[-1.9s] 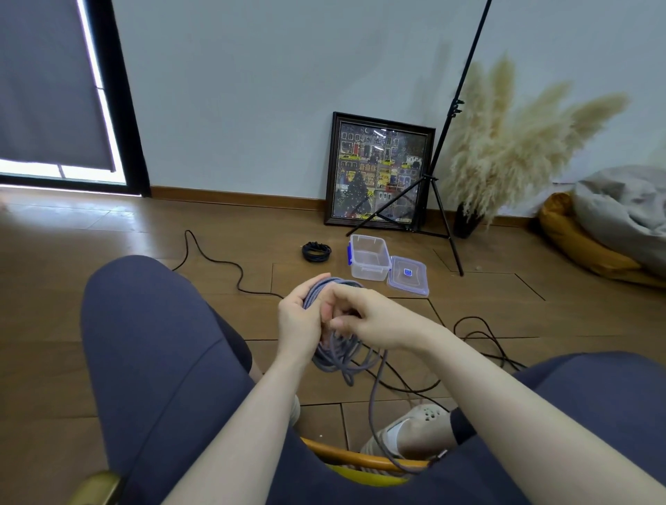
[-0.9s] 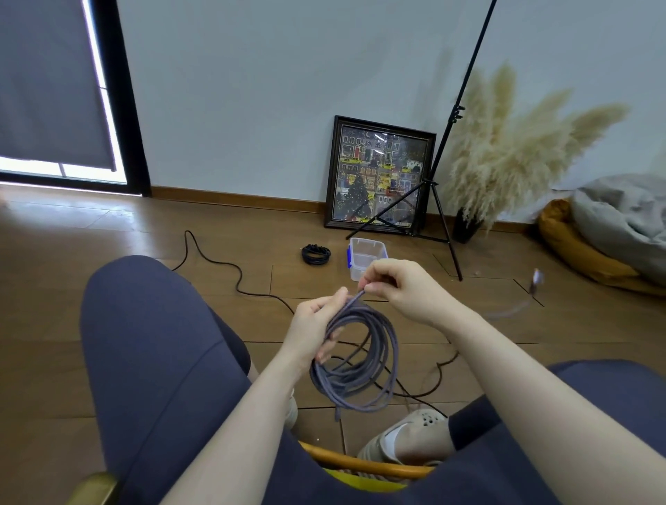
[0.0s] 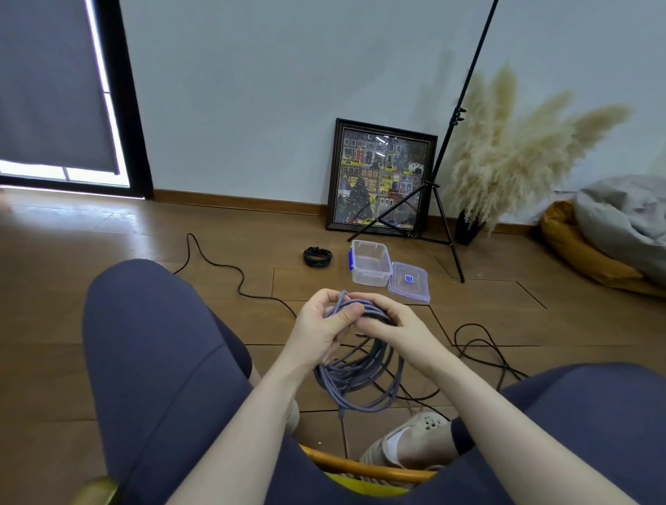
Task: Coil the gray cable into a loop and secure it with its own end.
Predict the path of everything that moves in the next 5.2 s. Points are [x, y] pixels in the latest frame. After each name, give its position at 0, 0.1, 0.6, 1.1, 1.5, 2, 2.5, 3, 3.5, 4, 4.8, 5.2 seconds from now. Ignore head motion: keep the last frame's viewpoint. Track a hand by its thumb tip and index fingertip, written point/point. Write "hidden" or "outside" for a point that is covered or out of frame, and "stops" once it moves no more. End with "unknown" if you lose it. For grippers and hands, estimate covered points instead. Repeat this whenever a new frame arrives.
gray cable: [358, 356] [358, 357] [357, 363] [359, 361] [368, 375] [369, 376] [360, 377] [361, 365] [358, 368] [358, 367] [367, 372] [372, 373]
left hand: [358, 305]/[353, 305] [357, 303]/[354, 307] [362, 306]/[353, 302] [371, 302]/[363, 306] [368, 312]/[361, 324] [380, 321]/[365, 326] [366, 310]/[356, 325] [359, 302]/[350, 315] [358, 305]/[361, 311] [366, 300]/[369, 307] [368, 318]/[369, 315] [373, 324]/[368, 313]
right hand: [356, 320]/[346, 296] [359, 333]/[347, 298] [375, 346]/[352, 325] [356, 330]/[355, 312] [371, 292]/[374, 334] [371, 291]/[366, 326] [366, 323]/[360, 293] [369, 339]/[354, 309] [367, 354]/[362, 342] [356, 340]/[368, 321] [365, 310]/[374, 321] [371, 303]/[382, 324]

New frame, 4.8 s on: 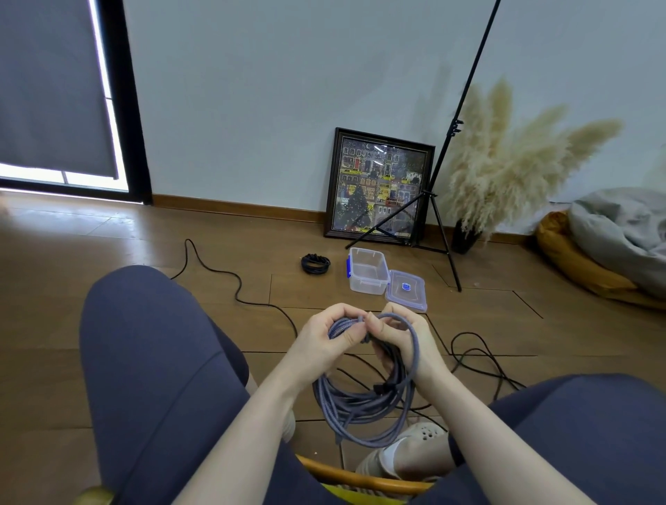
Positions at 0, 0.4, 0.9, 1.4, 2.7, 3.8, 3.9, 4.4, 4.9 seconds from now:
gray cable: [365, 381] [370, 383] [365, 390] [366, 392] [361, 372] [357, 369] stops
left hand: [367, 327]/[368, 324] [371, 333]/[367, 322] [379, 338]/[369, 333] [381, 354]/[369, 338] [366, 323]/[361, 294] [361, 321]/[356, 310] [361, 322]/[355, 309] [354, 317]/[348, 303] [354, 318]/[347, 305]
right hand: [364, 319]/[373, 330] [370, 312]/[381, 333] [374, 308]/[375, 342] [376, 300]/[371, 345] [368, 323]/[365, 308] [372, 342]/[353, 331] [370, 347]/[354, 336] [356, 350]/[359, 314] [366, 324]/[365, 309]

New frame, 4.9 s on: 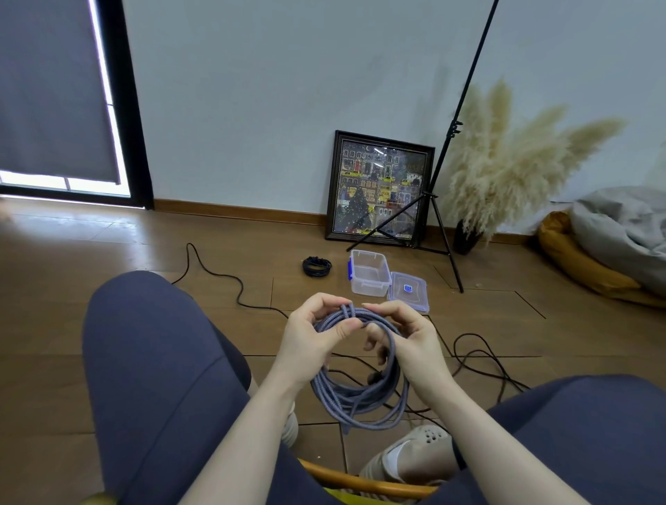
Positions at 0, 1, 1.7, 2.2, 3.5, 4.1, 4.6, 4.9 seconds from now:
left hand: [355, 321]/[348, 308] [361, 325]/[356, 306] [368, 334]/[363, 312] [371, 339]/[365, 312] [361, 322]/[337, 312] [365, 329]/[347, 317] [369, 334]/[346, 323] [362, 329]/[347, 291]
right hand: [367, 327]/[366, 312] [371, 331]/[363, 312] [380, 302]/[373, 331] [373, 296]/[377, 305] [361, 360]/[361, 311] [366, 325]/[362, 296] [365, 314]/[347, 308] [376, 300]/[360, 298]

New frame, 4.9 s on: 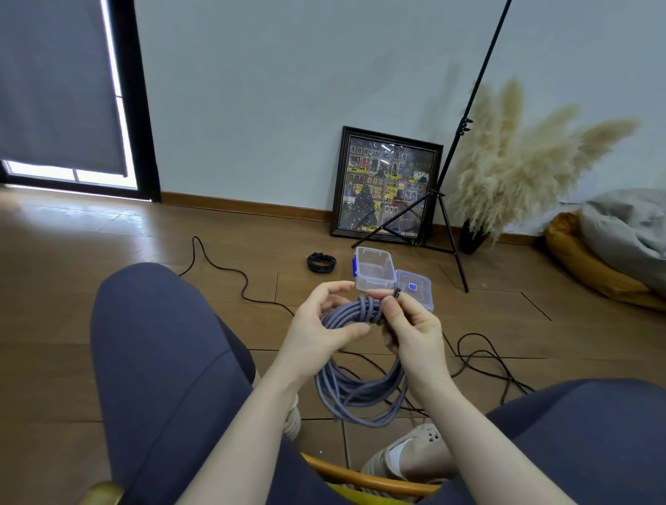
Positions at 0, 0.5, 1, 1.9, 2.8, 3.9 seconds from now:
gray cable: [361, 362] [366, 358] [364, 363] [375, 372] [372, 365] [375, 370]
left hand: [369, 326]/[355, 288] [361, 318]/[352, 309] [366, 334]/[355, 323] [370, 329]/[372, 298] [365, 337]/[355, 307] [377, 342]/[380, 314]
right hand: [384, 297]/[368, 294] [398, 297]/[381, 291] [398, 300]/[383, 294] [385, 303]/[371, 287] [396, 301]/[382, 304] [388, 312]/[384, 302]

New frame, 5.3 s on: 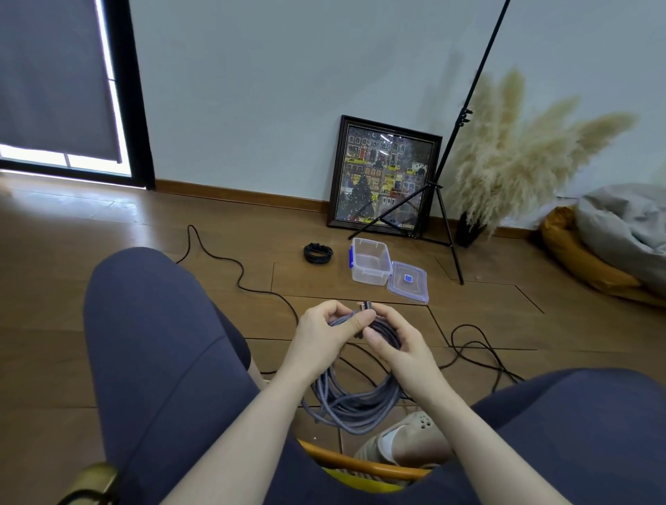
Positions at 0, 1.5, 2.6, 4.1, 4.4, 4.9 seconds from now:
gray cable: [355, 375] [368, 368] [369, 359] [373, 366] stops
left hand: [373, 310]/[357, 324] [363, 327]/[370, 313] [370, 326]/[371, 299] [377, 327]/[374, 301] [374, 331]/[374, 298] [375, 327]/[368, 299]
right hand: [366, 328]/[359, 308] [381, 314]/[370, 301] [404, 295]/[394, 304] [392, 298]/[390, 292] [388, 302]/[384, 291] [377, 305]/[369, 303]

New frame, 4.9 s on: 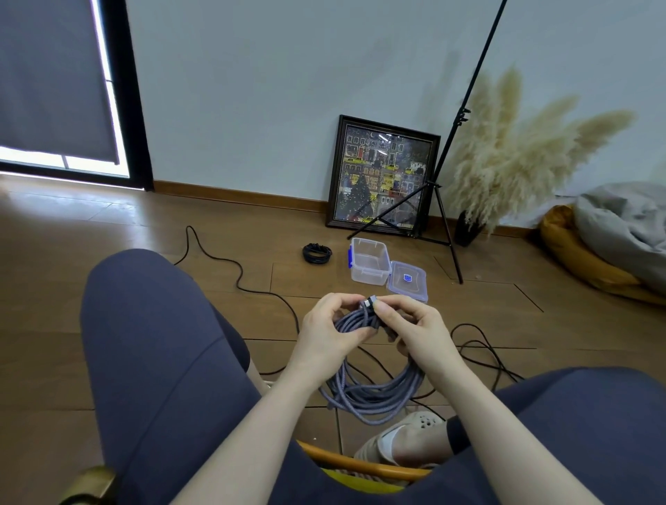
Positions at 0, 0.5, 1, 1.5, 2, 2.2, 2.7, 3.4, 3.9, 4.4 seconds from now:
gray cable: [373, 365] [378, 366] [383, 367] [369, 361] [367, 360] [375, 372] [372, 327] [378, 243] [380, 242] [373, 247]
left hand: [374, 328]/[366, 299] [379, 328]/[368, 296] [383, 330]/[370, 288] [374, 318]/[372, 280] [372, 318]/[381, 290] [384, 335]/[394, 303] [377, 290]/[380, 265] [368, 219]/[366, 200] [375, 232]/[358, 223] [359, 250]/[356, 235]
right hand: [376, 305]/[367, 303] [378, 300]/[378, 299] [380, 303]/[383, 306] [377, 305]/[370, 304] [376, 328]/[377, 295] [404, 298]/[390, 291] [382, 301]/[378, 273] [385, 243]/[390, 235] [394, 250]/[399, 240] [381, 259]/[390, 244]

